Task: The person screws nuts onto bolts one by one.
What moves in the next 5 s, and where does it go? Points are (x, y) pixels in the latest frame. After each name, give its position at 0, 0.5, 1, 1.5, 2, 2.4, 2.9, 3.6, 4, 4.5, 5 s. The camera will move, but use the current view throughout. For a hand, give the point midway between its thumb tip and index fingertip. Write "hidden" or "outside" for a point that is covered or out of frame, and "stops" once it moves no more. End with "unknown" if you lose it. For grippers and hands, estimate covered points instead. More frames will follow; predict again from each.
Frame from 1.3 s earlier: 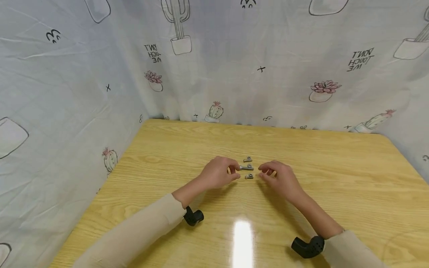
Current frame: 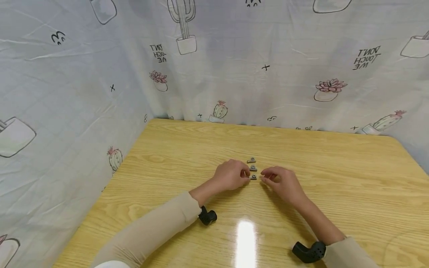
short silver bolt: (253, 179) (253, 179) (251, 178) (246, 178) (245, 181) (242, 181) (241, 181) (247, 173) (250, 170) stops
left hand: (248, 180) (248, 181) (246, 180) (242, 180) (241, 182) (239, 183) (238, 184) (243, 176) (246, 173) stops
right hand: (260, 178) (261, 177) (260, 177) (254, 177) (253, 176) (251, 176) (251, 177) (253, 172) stops

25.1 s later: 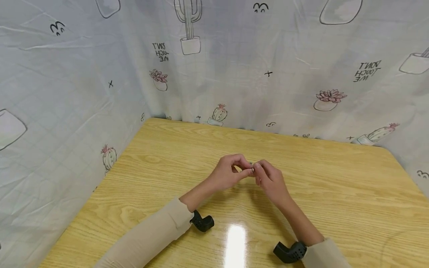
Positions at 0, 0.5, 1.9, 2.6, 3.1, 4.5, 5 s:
short silver bolt: (253, 170) (251, 168) (251, 169) (251, 168) (250, 167) (245, 181) (244, 182)
small silver hex nut: (254, 170) (252, 168) (252, 169) (251, 168) (251, 167) (247, 181) (246, 182)
left hand: (251, 172) (250, 170) (249, 171) (250, 171) (249, 169) (241, 182) (241, 184)
right hand: (252, 170) (251, 170) (249, 171) (252, 172) (253, 167) (248, 183) (246, 185)

